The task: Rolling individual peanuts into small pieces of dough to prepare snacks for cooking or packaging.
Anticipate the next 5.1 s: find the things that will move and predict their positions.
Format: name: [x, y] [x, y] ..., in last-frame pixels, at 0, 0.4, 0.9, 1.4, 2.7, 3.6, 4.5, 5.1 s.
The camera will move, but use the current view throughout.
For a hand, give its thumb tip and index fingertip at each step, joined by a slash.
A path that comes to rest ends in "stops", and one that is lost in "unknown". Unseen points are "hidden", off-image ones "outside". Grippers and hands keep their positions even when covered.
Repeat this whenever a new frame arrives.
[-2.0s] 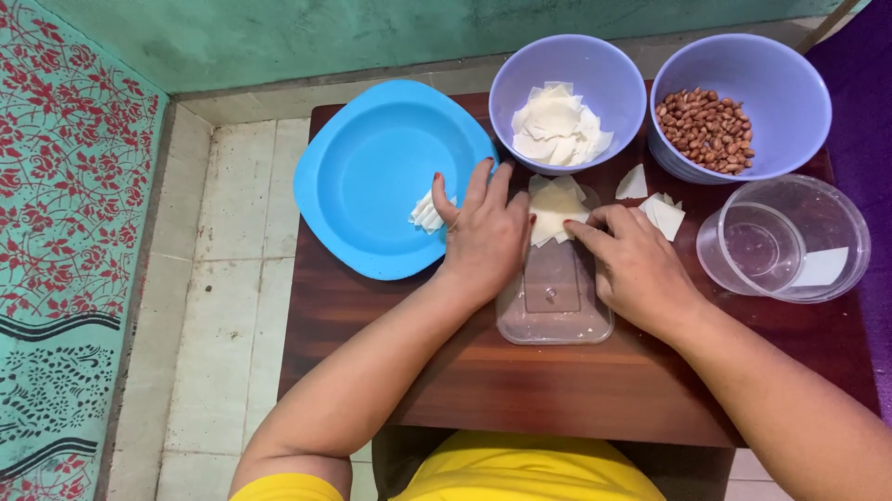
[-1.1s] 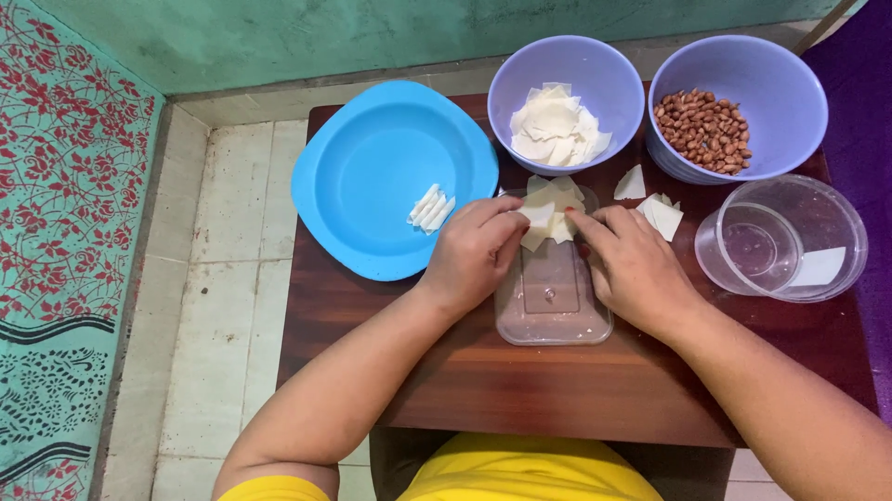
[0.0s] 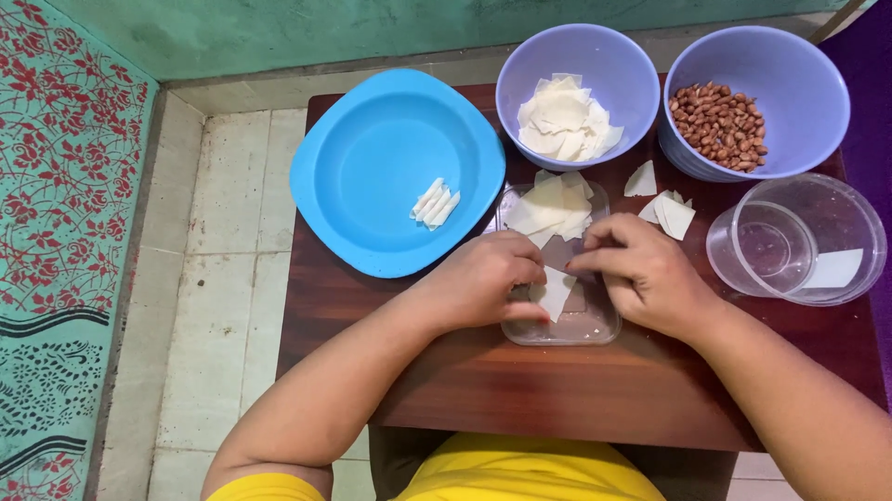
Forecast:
thin white dough wrapper: [553, 292] [554, 276] stops
left hand: [548, 314]/[538, 285] [533, 273]/[525, 262] [525, 249]/[527, 239] [517, 288]/[511, 288] [552, 303]/[556, 283] stops
right hand: [607, 258]/[573, 268] [608, 265]/[572, 273] [619, 251]/[578, 239] [620, 255]/[597, 259] [740, 122]/[728, 110] [795, 104]/[750, 92] [706, 116]/[691, 101] [648, 226]/[637, 217]

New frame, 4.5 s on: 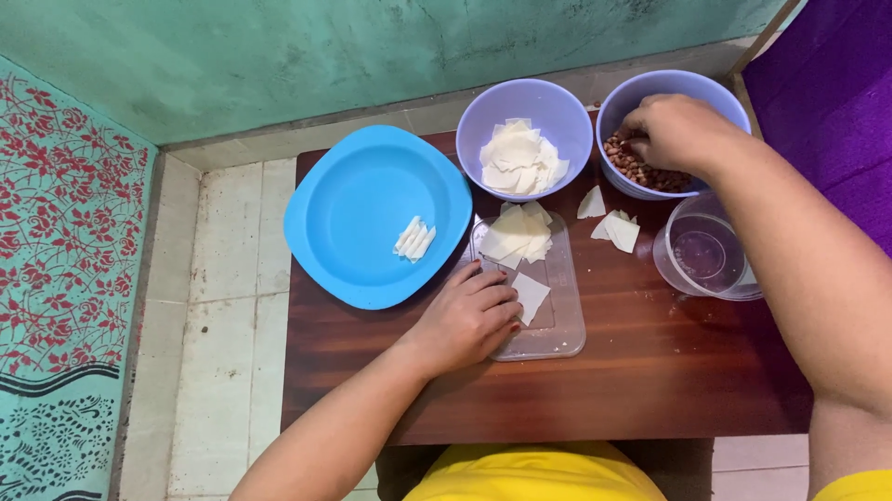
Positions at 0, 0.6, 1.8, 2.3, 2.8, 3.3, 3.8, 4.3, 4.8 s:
reddish-brown peanut: hidden [573, 244] [524, 311] hidden hidden hidden hidden hidden hidden
right hand: [639, 147]/[626, 135] [588, 252]/[579, 245] [526, 310]/[525, 305] [524, 314]/[522, 311] [527, 328]/[526, 316] [528, 320]/[525, 313] stops

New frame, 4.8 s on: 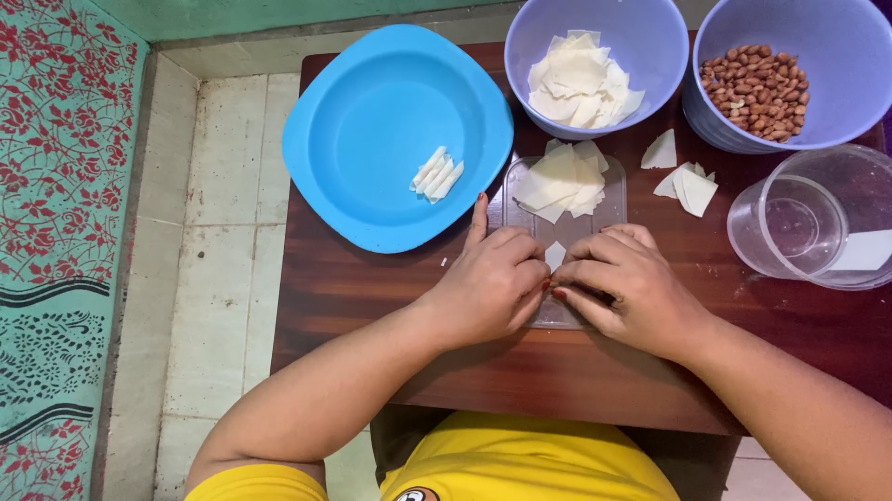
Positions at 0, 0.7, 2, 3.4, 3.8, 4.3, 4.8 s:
right hand: [558, 289]/[561, 279] [561, 286]/[563, 278] [579, 275]/[566, 270] [562, 285]/[566, 275] stops

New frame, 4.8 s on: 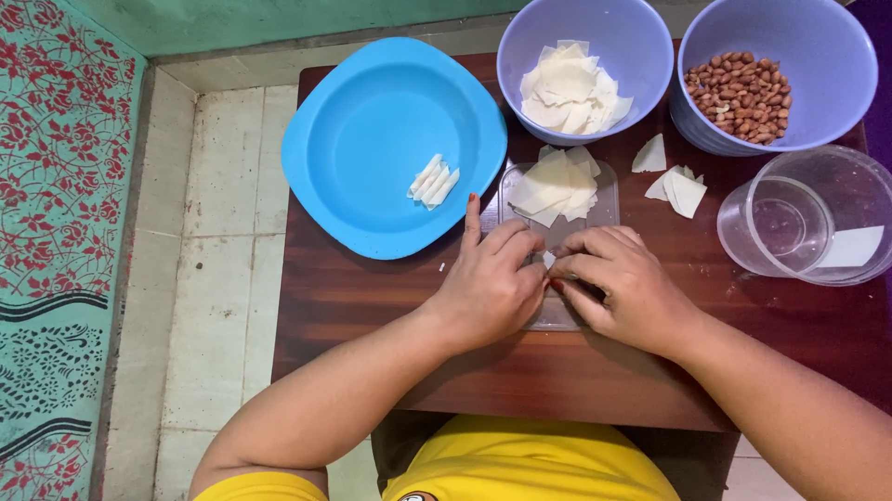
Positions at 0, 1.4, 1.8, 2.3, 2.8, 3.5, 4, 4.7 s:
thin white dough wrapper: [549, 264] [548, 274] [549, 275] [560, 281] [563, 289] [570, 277] stops
left hand: [543, 270]/[539, 268] [545, 270]/[539, 260] [544, 267]/[540, 259] [547, 287]/[545, 281] [544, 293]/[543, 300] [554, 283]/[560, 276] [545, 285]/[553, 273] [545, 293]/[550, 284]

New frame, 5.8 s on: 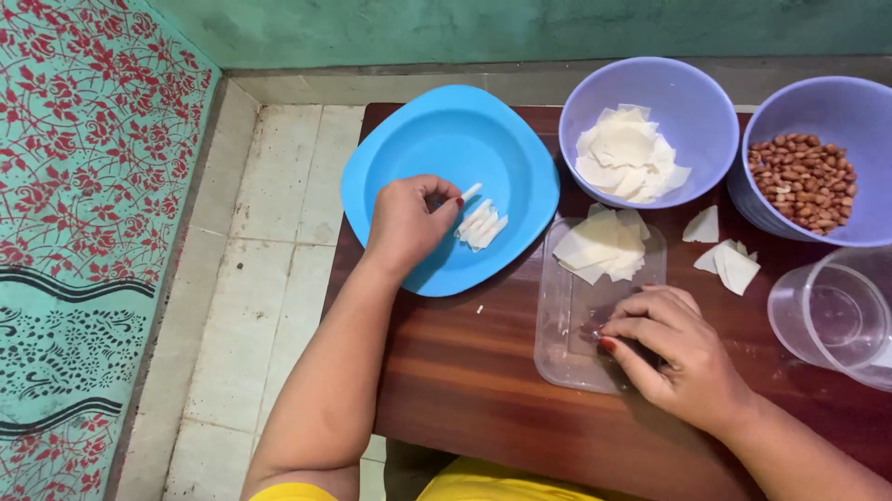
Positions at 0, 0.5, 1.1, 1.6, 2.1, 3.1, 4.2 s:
left hand: [452, 206]/[454, 203] [456, 214]/[460, 212] [457, 216]/[459, 214] [458, 214]/[457, 213] [456, 216]/[457, 215] [590, 288]/[584, 278] [587, 305]/[598, 306]
right hand: [613, 347]/[608, 336] [610, 338]/[607, 327] [609, 340]/[605, 329] [612, 340]/[607, 329] [610, 342]/[605, 331] [699, 391]/[690, 341] [644, 338]/[636, 256]

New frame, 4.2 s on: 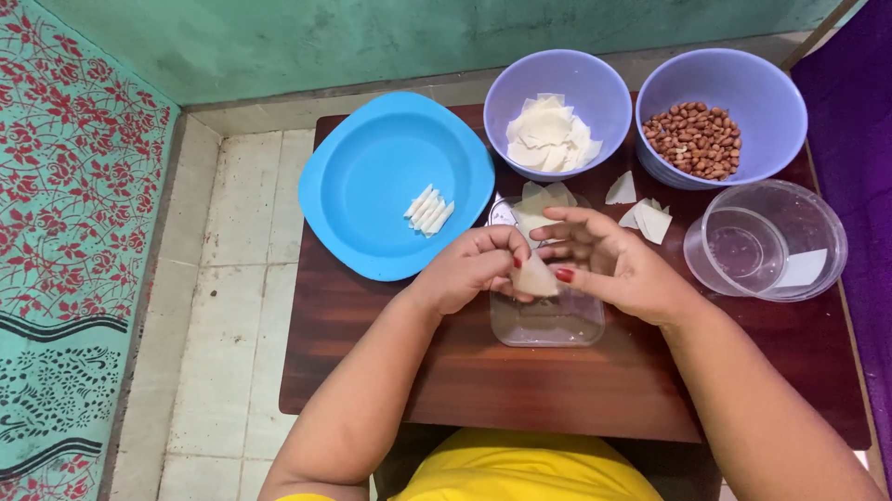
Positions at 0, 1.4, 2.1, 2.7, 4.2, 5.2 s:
thin white dough wrapper: [534, 277] [552, 285] [545, 280] [545, 270] stops
left hand: [515, 261]/[524, 261] [535, 290]/[535, 278] [536, 294]/[526, 271] [537, 297]/[529, 268] [534, 286]/[531, 274] [518, 296]/[525, 289]
right hand: [560, 278]/[545, 210] [583, 268]/[552, 253] [582, 273]/[549, 259] [577, 284]/[550, 282] [706, 135]/[689, 135] [607, 266]/[568, 224]

